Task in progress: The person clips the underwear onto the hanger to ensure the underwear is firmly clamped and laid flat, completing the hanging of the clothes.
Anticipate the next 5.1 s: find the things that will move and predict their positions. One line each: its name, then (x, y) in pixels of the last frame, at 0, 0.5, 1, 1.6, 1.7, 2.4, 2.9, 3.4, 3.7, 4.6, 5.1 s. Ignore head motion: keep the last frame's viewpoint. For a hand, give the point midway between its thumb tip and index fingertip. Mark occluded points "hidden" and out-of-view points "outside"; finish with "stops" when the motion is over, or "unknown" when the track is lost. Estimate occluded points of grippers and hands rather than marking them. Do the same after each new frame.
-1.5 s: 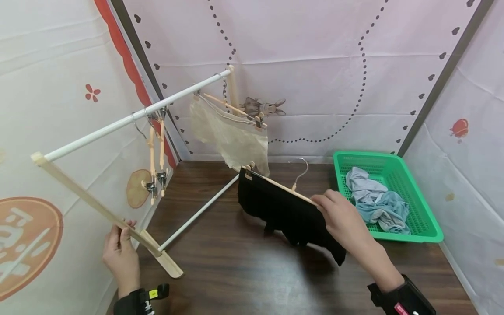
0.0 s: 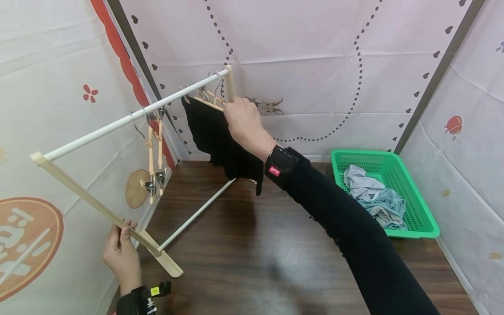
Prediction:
left hand: (120, 220) (120, 221) (121, 220) (122, 220) (123, 220) (138, 237) (209, 228) (272, 223) (293, 215) (335, 206) (335, 207)
right hand: (220, 116) (219, 119) (220, 118) (248, 190) (257, 202) (304, 252) (320, 252) (330, 245) (333, 244) (345, 232) (369, 205)

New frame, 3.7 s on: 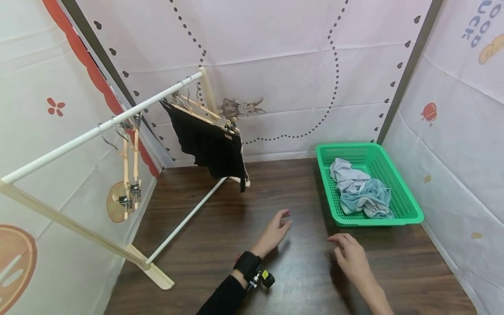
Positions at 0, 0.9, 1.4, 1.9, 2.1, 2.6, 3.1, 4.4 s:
blue-gray underwear: (367, 199) (367, 199) (363, 197) (363, 198) (362, 198) (362, 197) (367, 198) (339, 181)
left hand: (281, 214) (322, 202) (322, 203) (322, 206) (322, 206) (322, 206) (323, 207) (295, 205)
right hand: (322, 241) (333, 228) (355, 198) (351, 196) (350, 198) (354, 198) (361, 186) (335, 162)

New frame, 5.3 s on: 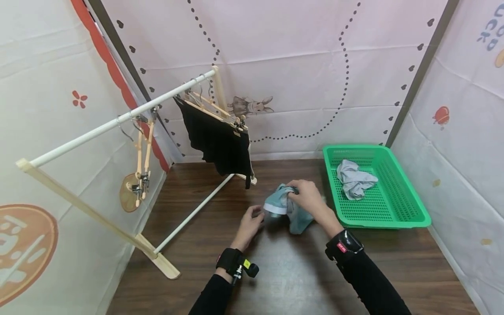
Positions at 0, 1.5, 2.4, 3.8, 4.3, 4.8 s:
blue-gray underwear: (289, 208) (276, 205) (273, 205) (269, 212) (276, 210) (311, 210)
left hand: (253, 209) (233, 197) (225, 200) (221, 202) (220, 206) (268, 177)
right hand: (277, 190) (302, 197) (273, 214) (297, 193) (315, 191) (328, 181)

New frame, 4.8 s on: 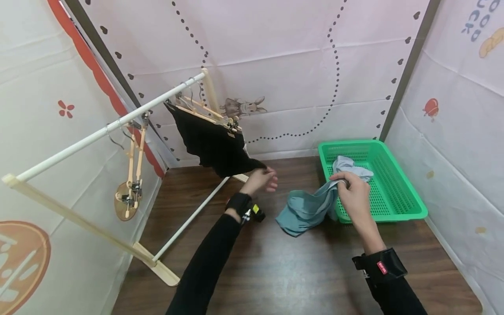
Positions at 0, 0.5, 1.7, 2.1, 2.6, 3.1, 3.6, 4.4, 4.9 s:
blue-gray underwear: (309, 209) (312, 214) (303, 209) (302, 214) (287, 210) (286, 208) (286, 205) (294, 202) (294, 204)
left hand: (264, 178) (284, 196) (264, 185) (278, 217) (261, 211) (277, 232) (279, 232) (288, 224) (257, 203)
right hand: (324, 179) (311, 183) unknown

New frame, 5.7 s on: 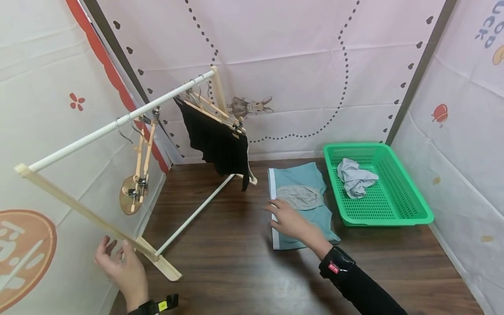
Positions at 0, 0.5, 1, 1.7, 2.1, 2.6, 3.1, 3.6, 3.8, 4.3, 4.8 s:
wooden clip hanger: (149, 151) (149, 151) (149, 151) (149, 151) (148, 150) (149, 153) (149, 149) (190, 179) (213, 210) (255, 208) (258, 200)
left hand: (110, 237) (112, 223) stops
right hand: (256, 213) (221, 195) (187, 159) (155, 154) (142, 162) (134, 163) (137, 161) (181, 197) (206, 223) (245, 218) (249, 210)

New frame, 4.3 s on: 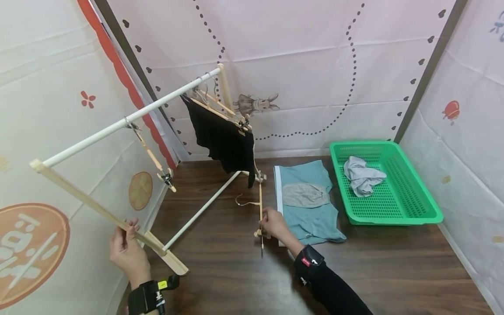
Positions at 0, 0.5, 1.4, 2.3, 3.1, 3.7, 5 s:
wooden clip hanger: (261, 206) (264, 197) (263, 199) (264, 198) (265, 196) stops
left hand: (123, 221) (123, 221) (224, 219) (254, 218) (257, 216) stops
right hand: (251, 215) (254, 207) (268, 234) (271, 229) (272, 220) (270, 218) (272, 216)

